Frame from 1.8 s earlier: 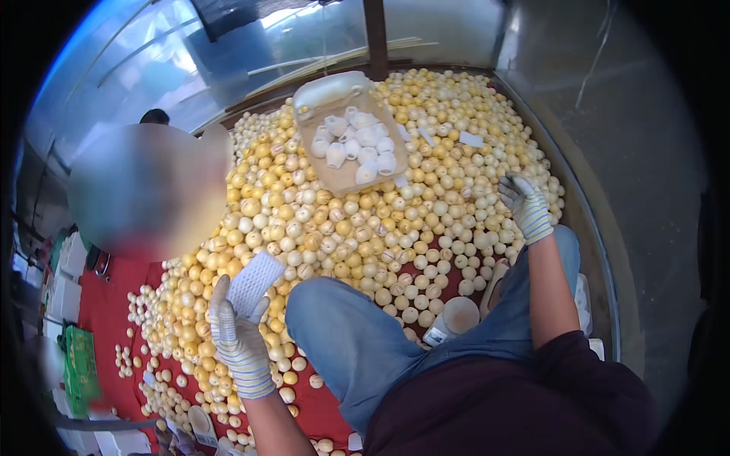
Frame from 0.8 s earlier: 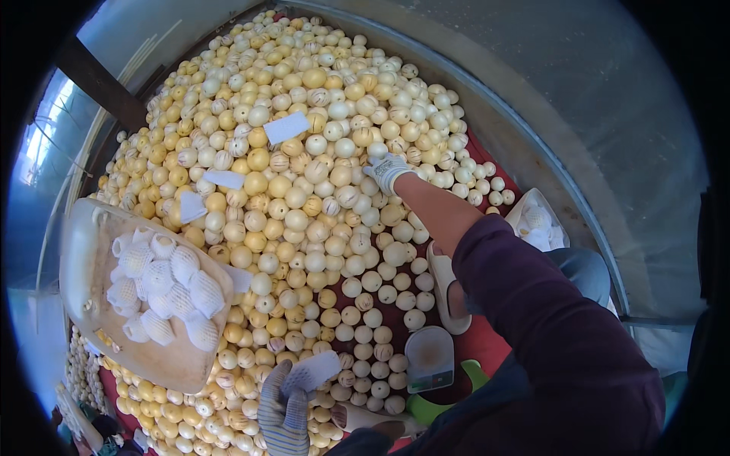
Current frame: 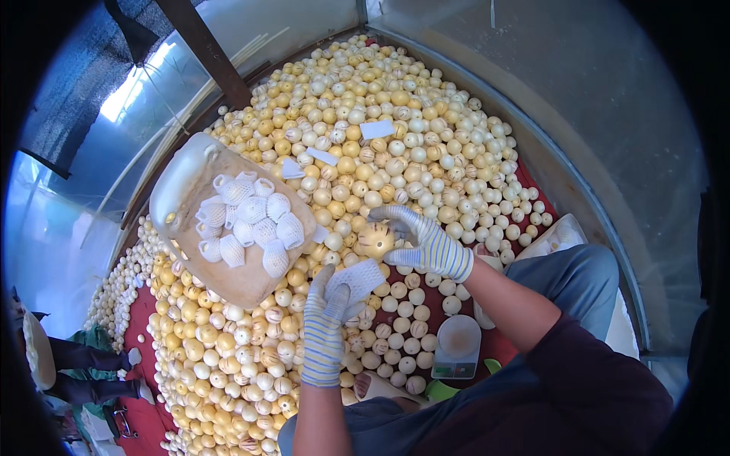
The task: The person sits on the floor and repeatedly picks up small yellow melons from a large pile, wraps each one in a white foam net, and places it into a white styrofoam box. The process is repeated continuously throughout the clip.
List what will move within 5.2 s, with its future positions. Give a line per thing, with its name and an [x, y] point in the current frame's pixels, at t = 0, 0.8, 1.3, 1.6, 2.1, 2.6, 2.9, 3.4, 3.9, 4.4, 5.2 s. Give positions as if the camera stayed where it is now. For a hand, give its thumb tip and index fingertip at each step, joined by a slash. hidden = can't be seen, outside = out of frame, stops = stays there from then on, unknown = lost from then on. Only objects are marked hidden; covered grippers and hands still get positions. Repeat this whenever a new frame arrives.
white foam net sleeve: [356, 282] [378, 306] [376, 327] [589, 199] [561, 262] hidden hidden hidden hidden hidden hidden
small yellow striped melon: [375, 239] [361, 324] [374, 330] [590, 201] [561, 264] hidden hidden hidden hidden hidden hidden
white foam net sleeve: [319, 234] [319, 234] [319, 234] [319, 234] [319, 234] [319, 234] [319, 234] [319, 234] [319, 234] [319, 234] [345, 222]
left hand: [345, 287]/[334, 268] [364, 353]/[330, 283] [377, 339]/[355, 288] [321, 329]/[315, 291] [316, 319]/[308, 300] [312, 324]/[307, 303] [260, 331]/[260, 310] [227, 339]/[231, 320] [213, 344]/[222, 323] [207, 345]/[211, 328] [233, 326]/[227, 311]
right hand: [388, 256]/[375, 215] [397, 312]/[379, 265] [395, 346]/[363, 304] [585, 230]/[597, 179] [559, 288]/[573, 275] [578, 229]/[582, 217] [488, 207]/[483, 183] [424, 342]/[421, 334] [375, 312]/[368, 304] [324, 251]/[319, 244] [344, 236]/[349, 229]

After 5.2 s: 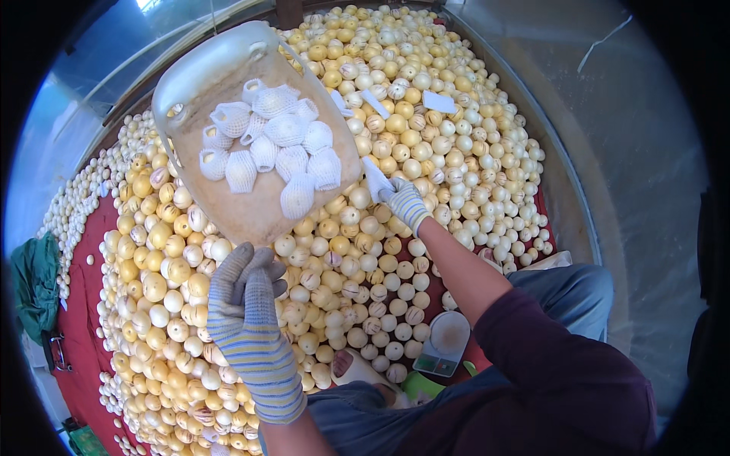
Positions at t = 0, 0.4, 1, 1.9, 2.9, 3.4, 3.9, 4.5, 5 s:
white foam net sleeve: [376, 180] [380, 260] [355, 273] [359, 259] [430, 271] [409, 267] [565, 241] [554, 303] hidden
small yellow striped melon: hidden hidden hidden hidden [410, 282] [408, 279] [582, 250] [554, 304] hidden
left hand: [258, 273]/[247, 248] [359, 269]/[339, 226] [354, 295]/[348, 254] [345, 272]/[339, 242] [413, 319]/[387, 235] [414, 294]/[378, 229] [400, 301]/[378, 242] [344, 279]/[330, 255] [361, 281]/[348, 251]
right hand: [376, 194]/[381, 189] [401, 273]/[391, 263] [374, 269]/[364, 268] [387, 281]/[381, 275] [474, 267]/[406, 241] [434, 304]/[444, 245] [574, 280]/[591, 219] [558, 306]/[565, 302] [601, 210]/[597, 196]

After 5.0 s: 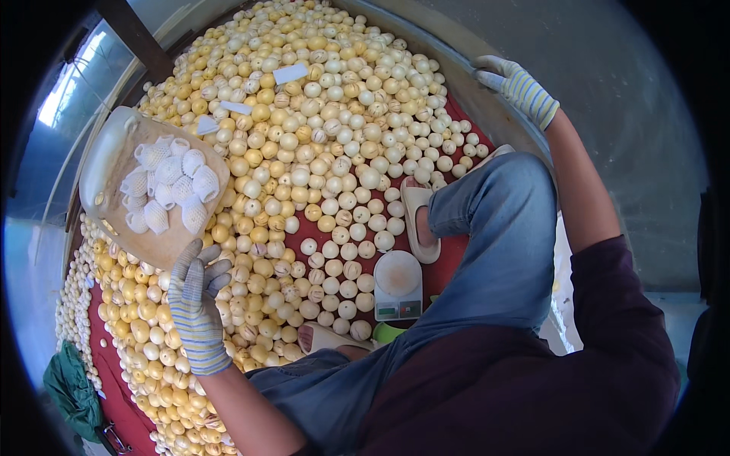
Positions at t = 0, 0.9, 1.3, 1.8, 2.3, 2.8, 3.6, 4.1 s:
white foam net sleeve: [290, 73] [282, 79] [252, 187] [248, 250] [248, 244] [263, 268] [230, 236] [251, 226]
small yellow striped melon: hidden hidden hidden hidden hidden hidden [259, 195] [234, 248]
left hand: [193, 263]/[196, 245] [218, 274]/[220, 256] [220, 252]/[197, 231] [243, 257]/[217, 233] [237, 261]/[213, 234] [260, 278]/[257, 257] [225, 245]/[220, 232] [224, 264]/[216, 217]
right hand: [474, 78]/[468, 68] [301, 79]/[291, 67] [267, 182]/[260, 178] [257, 262]/[253, 249] [264, 242]/[258, 229] [293, 243]/[288, 231] [259, 211]/[252, 189] [273, 205]/[240, 208]

